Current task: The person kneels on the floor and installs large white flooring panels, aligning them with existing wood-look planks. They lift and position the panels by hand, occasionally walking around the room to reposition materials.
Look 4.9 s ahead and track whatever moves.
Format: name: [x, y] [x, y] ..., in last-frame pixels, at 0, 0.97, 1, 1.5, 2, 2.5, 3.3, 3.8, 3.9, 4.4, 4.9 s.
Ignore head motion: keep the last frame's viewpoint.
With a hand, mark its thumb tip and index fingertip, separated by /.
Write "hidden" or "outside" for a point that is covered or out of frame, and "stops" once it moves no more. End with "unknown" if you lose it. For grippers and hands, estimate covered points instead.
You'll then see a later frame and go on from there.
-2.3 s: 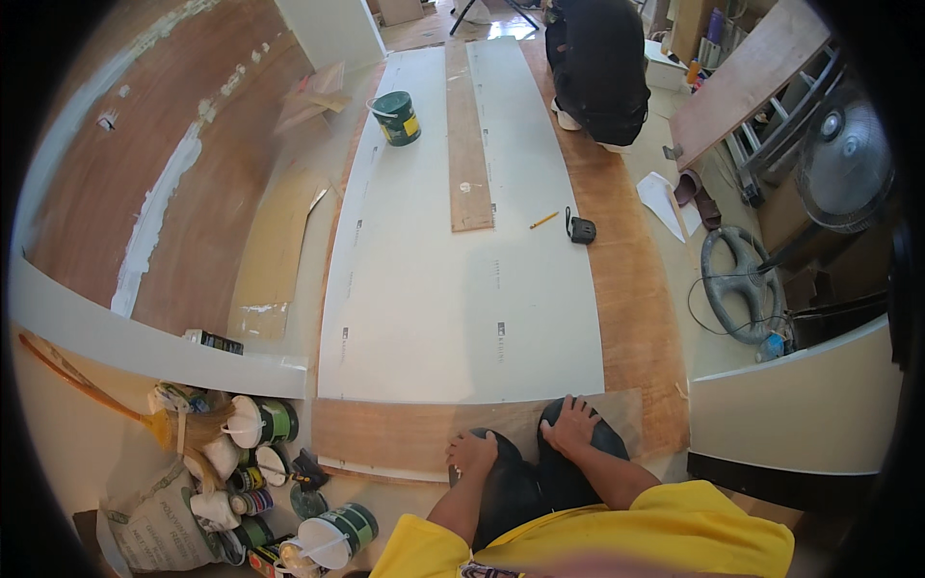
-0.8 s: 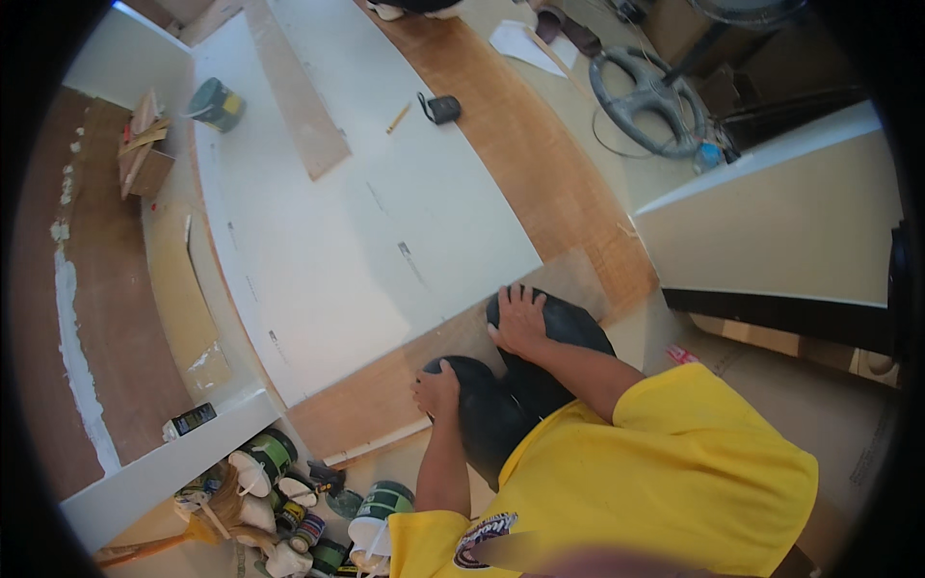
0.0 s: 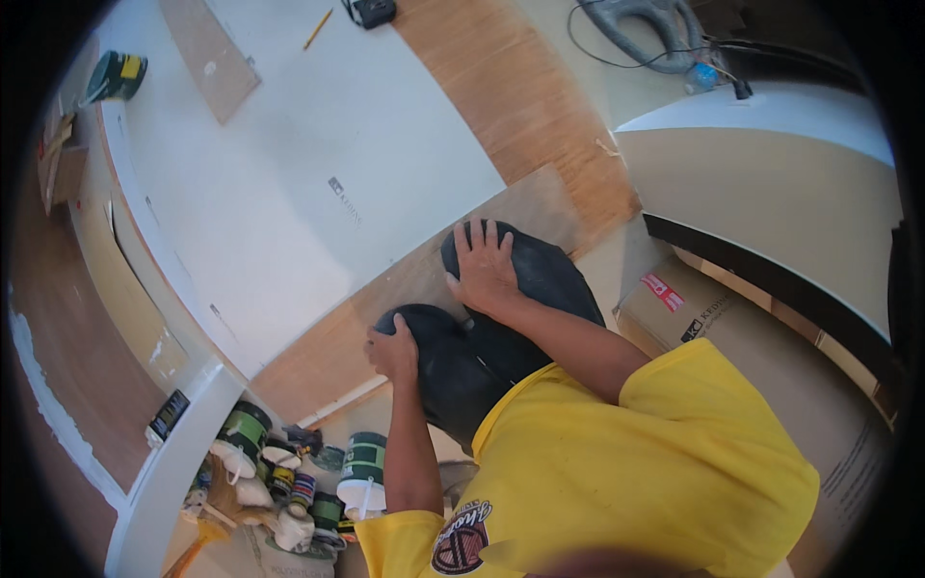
short wide plywood strip: [409, 293] [409, 293] [409, 293] [409, 293] [402, 326] [375, 332] [348, 339] [314, 356] [309, 356] [322, 351] [322, 351]
left hand: [398, 319]/[369, 332] [420, 304]/[401, 317] [416, 303]/[399, 316] [276, 393]/[277, 406] [267, 388]/[277, 386] [266, 385]/[275, 384] [254, 373]/[265, 378] [254, 374]/[267, 384] [258, 378]/[270, 385] [296, 376]/[298, 389] [307, 370]/[308, 385]
right hand: [454, 274]/[465, 225] [454, 247]/[445, 208] [431, 244]/[419, 208] [267, 245]/[244, 217] [274, 234]/[250, 208] [273, 230]/[251, 203] [259, 227]/[240, 202] [273, 232]/[251, 208] [272, 237]/[252, 212] [267, 250]/[251, 225] [266, 253]/[249, 227]

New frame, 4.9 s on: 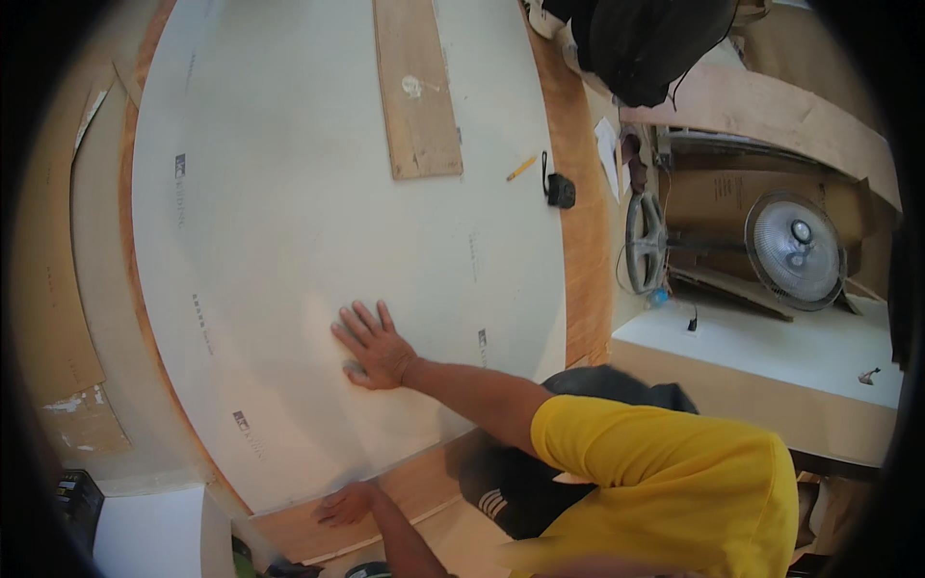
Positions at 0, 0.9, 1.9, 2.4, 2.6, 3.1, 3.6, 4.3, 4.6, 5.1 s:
left hand: [323, 502]/[314, 516] [328, 495]/[313, 506] outside/[593, 571] outside outside outside/[402, 573] unknown
right hand: [351, 369]/[338, 326] [364, 364]/[347, 320] [698, 440]/[692, 436] [715, 376]/[703, 382] [739, 325]/[727, 334] [767, 206]/[745, 209] [744, 318]/[732, 337] [734, 65]/[726, 74] [701, 1]/[694, 9] outside

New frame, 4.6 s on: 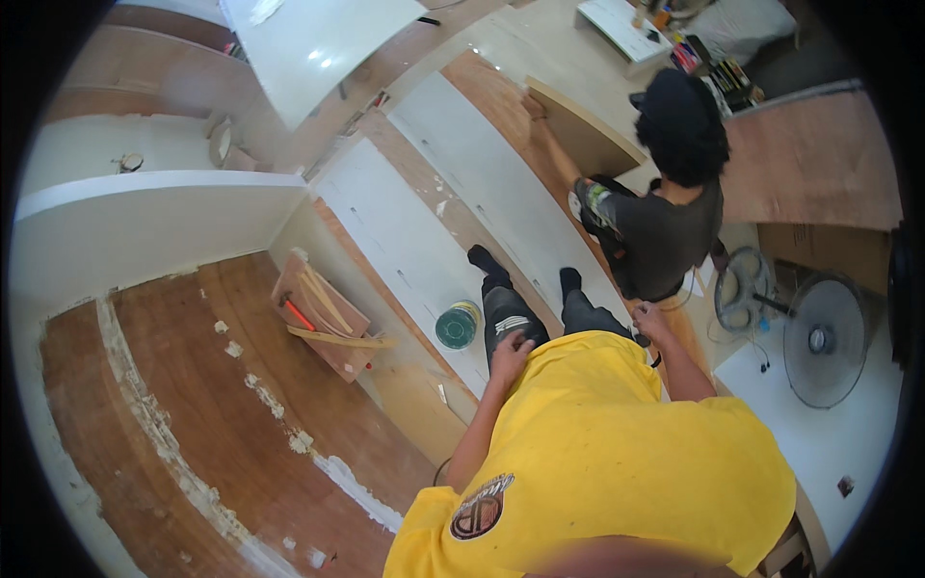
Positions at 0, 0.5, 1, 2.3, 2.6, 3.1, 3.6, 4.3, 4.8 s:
left hand: [529, 343]/[520, 331] [476, 288]/[472, 289] [422, 231]/[409, 236] [431, 180]/[430, 185] [432, 185]/[433, 189] [431, 193]/[429, 196] [441, 205]/[443, 207] [398, 255]/[401, 255] [400, 297]/[405, 297]
right hand: [634, 310]/[634, 311] [585, 291]/[585, 291] [547, 252]/[554, 259] [556, 204]/[556, 211] [560, 189]/[561, 198] [553, 209]/[554, 218] [560, 173]/[561, 180] [461, 123]/[473, 121] [316, 126]/[301, 116]

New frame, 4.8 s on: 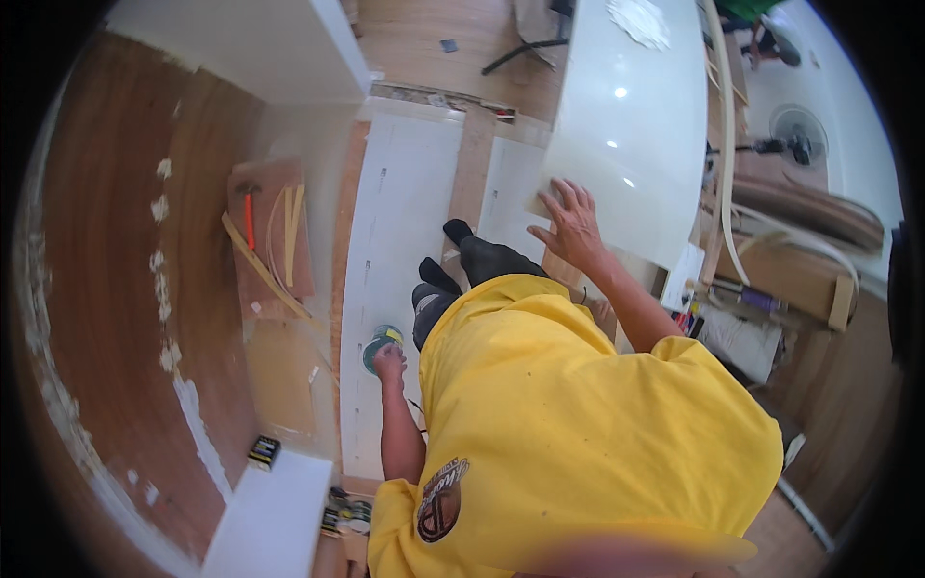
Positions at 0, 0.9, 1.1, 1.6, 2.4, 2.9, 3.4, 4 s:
left hand: [397, 346]/[398, 343] [421, 321]/[421, 321] [430, 322]/[430, 321] [438, 343]/[440, 341] [466, 378]/[471, 374] [466, 373]/[468, 368] [456, 361]/[461, 366] [473, 383]/[470, 381]
right hand: [539, 223]/[543, 193] [568, 103]/[575, 76] [571, 100]/[576, 72] [496, 107]/[495, 81] [409, 269]/[397, 260] [398, 251]/[393, 242] [400, 246]/[395, 240] [382, 270]/[381, 264]

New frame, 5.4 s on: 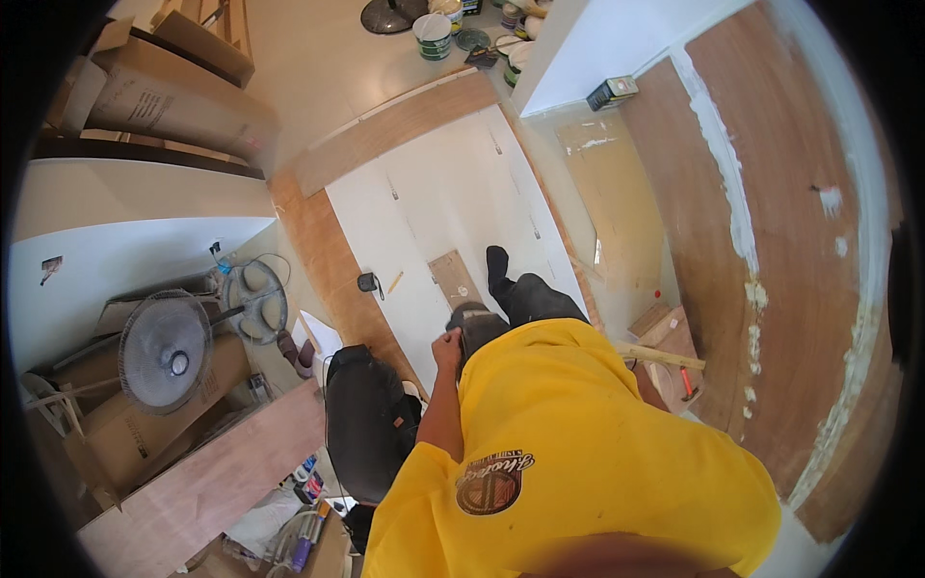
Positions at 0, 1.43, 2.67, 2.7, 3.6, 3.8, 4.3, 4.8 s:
left hand: [460, 329]/[461, 333] [389, 193]/[391, 198] [419, 188]/[419, 198] [420, 193]/[418, 201] [475, 189]/[477, 192] [498, 211]/[503, 214] [525, 271]/[530, 267] [531, 307]/[534, 300]
right hand: [618, 366]/[616, 361] [513, 73]/[516, 77] [528, 79]/[532, 82] [528, 76]/[533, 80] [452, 22]/[456, 24] [428, 45]/[433, 47] [409, 143]/[409, 139] [378, 205]/[379, 200]

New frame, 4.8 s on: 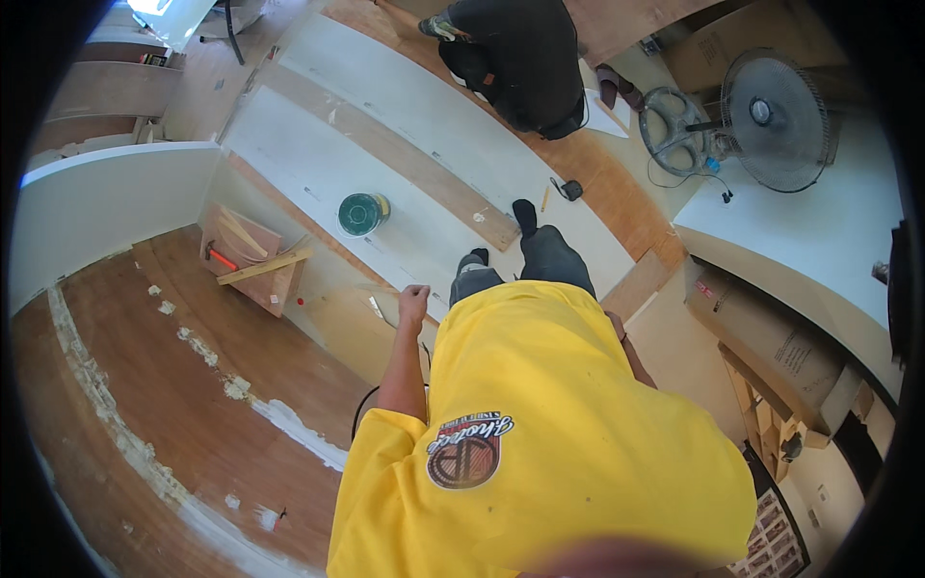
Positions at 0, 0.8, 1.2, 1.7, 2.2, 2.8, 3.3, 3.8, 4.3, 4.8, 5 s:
left hand: [431, 286]/[430, 289] [399, 264]/[401, 267] [378, 256]/[379, 261] [310, 153]/[314, 158] [257, 113]/[258, 120] [249, 109]/[249, 117] [252, 90]/[252, 101] [258, 83]/[257, 95] [250, 106]/[250, 117] [208, 167]/[211, 175] [204, 165]/[208, 172]
right hand: [595, 316]/[595, 314] [557, 202]/[559, 200] [540, 167]/[542, 173] [452, 69]/[463, 73] [405, 82]/[411, 90] [373, 56]/[380, 62] [383, 36]/[386, 42] [386, 19]/[392, 26] outside [173, 27]/[173, 23] [168, 36]/[167, 32]

